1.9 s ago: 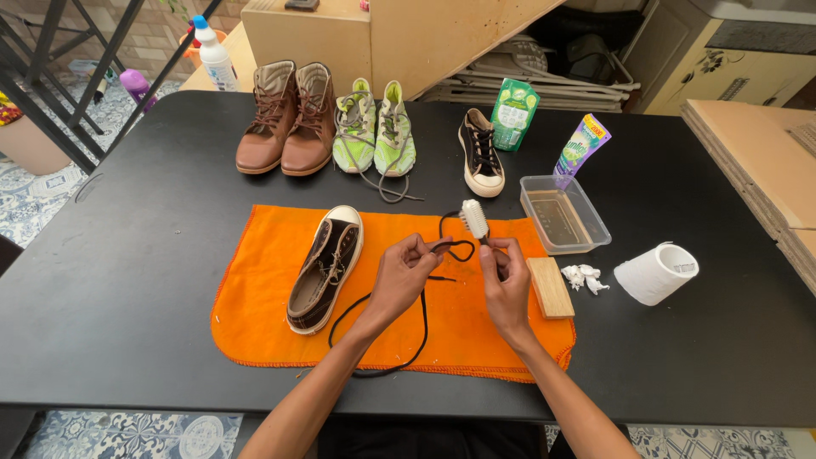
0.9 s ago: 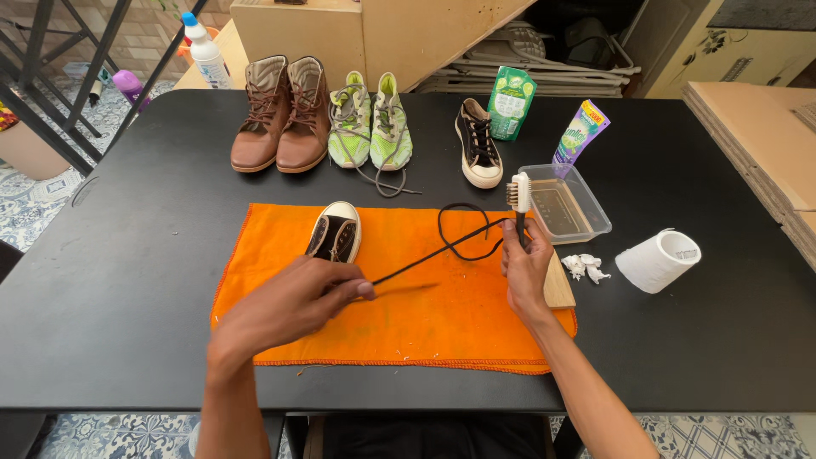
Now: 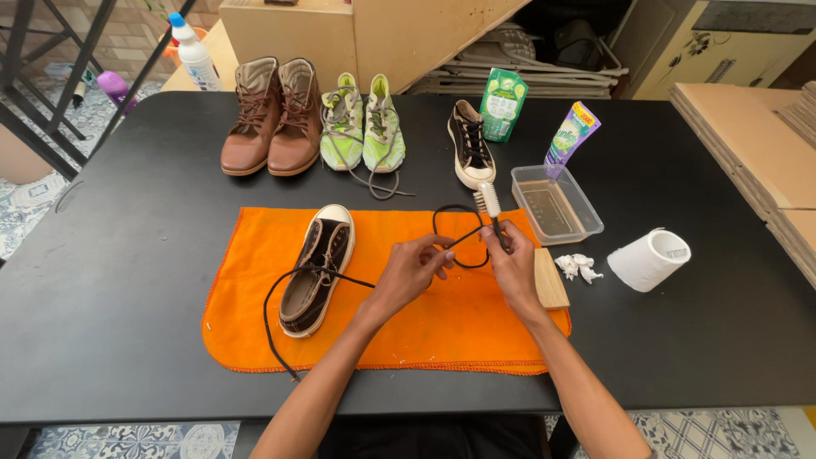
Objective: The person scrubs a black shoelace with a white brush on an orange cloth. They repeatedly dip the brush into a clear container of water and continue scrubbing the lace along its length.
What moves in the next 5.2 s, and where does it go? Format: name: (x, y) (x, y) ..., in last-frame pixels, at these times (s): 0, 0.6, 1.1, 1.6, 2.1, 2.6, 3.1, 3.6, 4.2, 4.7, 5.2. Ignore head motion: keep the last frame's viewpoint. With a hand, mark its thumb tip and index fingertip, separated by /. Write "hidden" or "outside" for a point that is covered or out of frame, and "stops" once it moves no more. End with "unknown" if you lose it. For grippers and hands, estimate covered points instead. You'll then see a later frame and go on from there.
white brush with black handle: (493, 215) (551, 181) (545, 203) (551, 200) (554, 203) (542, 206) (542, 206) (542, 208) (529, 199) (472, 231) (474, 229)
black shoelace: (441, 252) (427, 258) (427, 257) (422, 254) (422, 253) (422, 252) (422, 251) (422, 252) (421, 252) (414, 247) (415, 246)
left hand: (451, 257)/(455, 245) (437, 248)/(442, 255) (433, 248)/(442, 252) (427, 244)/(436, 246) (427, 242)/(436, 245) (426, 242)/(434, 243) (426, 242)/(435, 242) (426, 241)/(435, 243) (425, 239)/(435, 241) (424, 236)/(434, 232) (423, 235)/(434, 229)
right hand: (487, 228)/(480, 237) (548, 190)/(549, 194) (548, 207)/(555, 211) (554, 207)/(558, 210) (556, 210)/(559, 214) (543, 211)/(543, 214) (544, 212)/(545, 214) (545, 214)/(546, 217) (529, 207)/(534, 205) (476, 244)/(477, 238) (480, 241)/(478, 242)

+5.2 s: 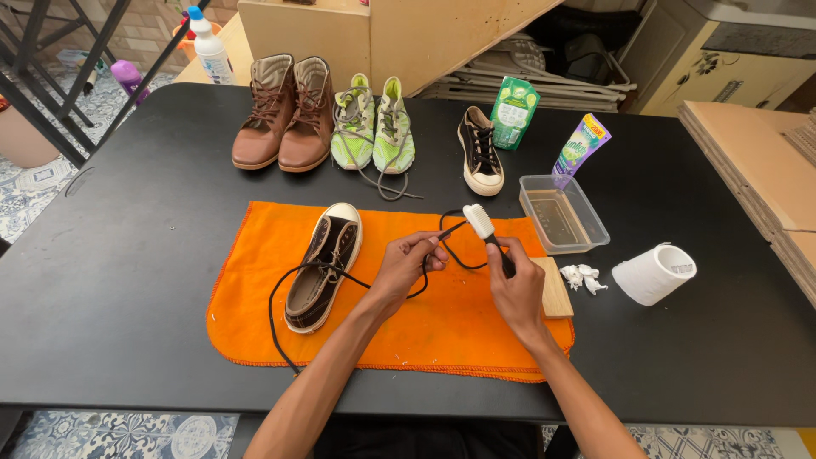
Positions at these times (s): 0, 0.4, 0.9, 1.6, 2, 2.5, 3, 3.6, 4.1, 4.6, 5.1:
white brush with black handle: (487, 236) (487, 236) (494, 233) (470, 240) (466, 245) (467, 242) (474, 239) (510, 228) (486, 236) stops
right hand: (493, 248)/(490, 249) (492, 247)/(489, 250) (500, 246)/(493, 249) (473, 254)/(477, 250) (468, 257)/(470, 254) (470, 256)/(473, 252) (476, 253)/(479, 251) (510, 243)/(511, 243) (492, 249)/(489, 249) (497, 244)/(497, 246) (498, 247)/(493, 251)

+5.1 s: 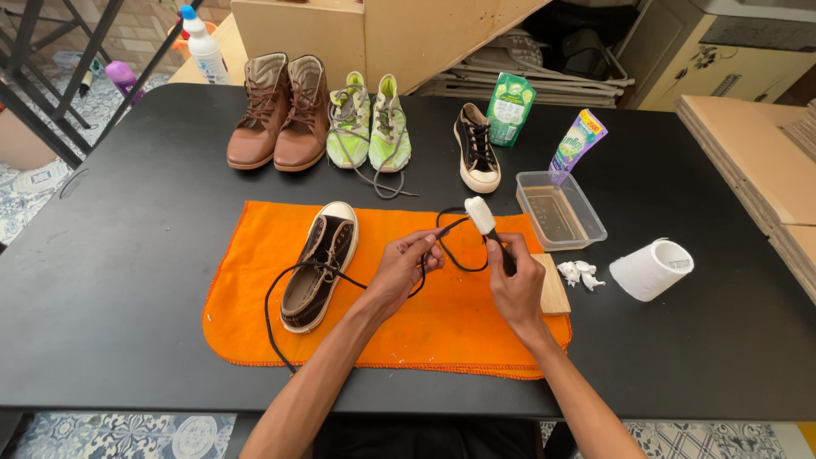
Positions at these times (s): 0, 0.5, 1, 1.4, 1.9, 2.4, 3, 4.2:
white brush with black handle: (488, 231) (471, 242) (481, 238) (479, 233) (484, 234) (518, 221) (481, 236) (467, 238)
right hand: (495, 243)/(491, 248) (475, 253)/(476, 252) (485, 248)/(484, 249) (486, 245)/(484, 247) (487, 246)/(486, 250) (518, 237)/(516, 238) (484, 248)/(485, 249) (473, 249)/(472, 252)

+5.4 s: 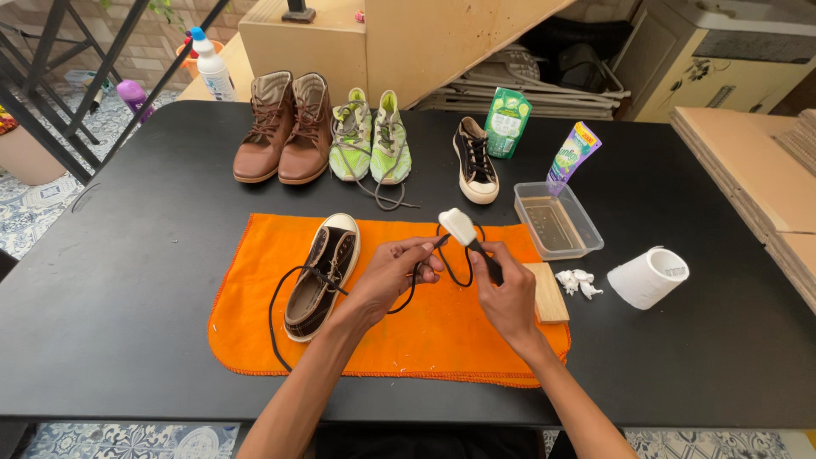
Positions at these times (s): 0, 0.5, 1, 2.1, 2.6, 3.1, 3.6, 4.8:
right hand: (476, 253)/(475, 257) (477, 253)/(478, 254) (490, 249)/(487, 252) (460, 262)/(461, 264) (471, 254)/(471, 257) (485, 249)/(483, 252) (476, 260)/(475, 261) (483, 252)/(485, 254)

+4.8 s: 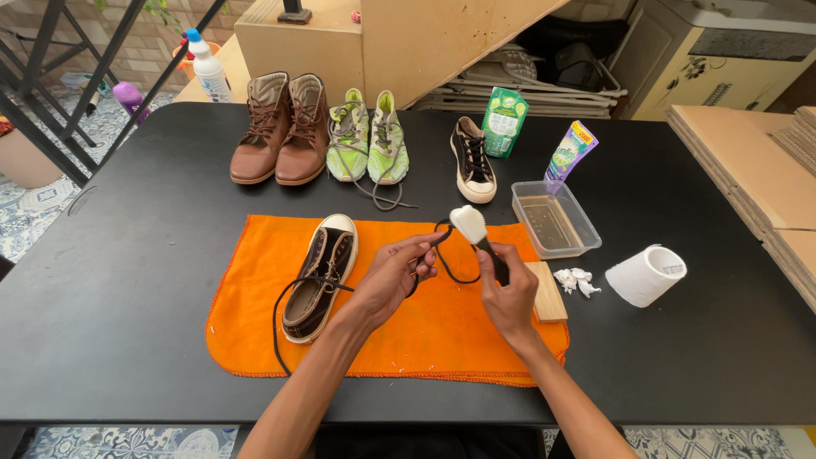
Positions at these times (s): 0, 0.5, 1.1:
white brush with black handle: (479, 241) (481, 243) (518, 232)
black shoelace: (422, 256) (423, 262) (450, 295)
left hand: (428, 246)/(442, 236) (431, 251)/(446, 243) (464, 295)/(480, 291)

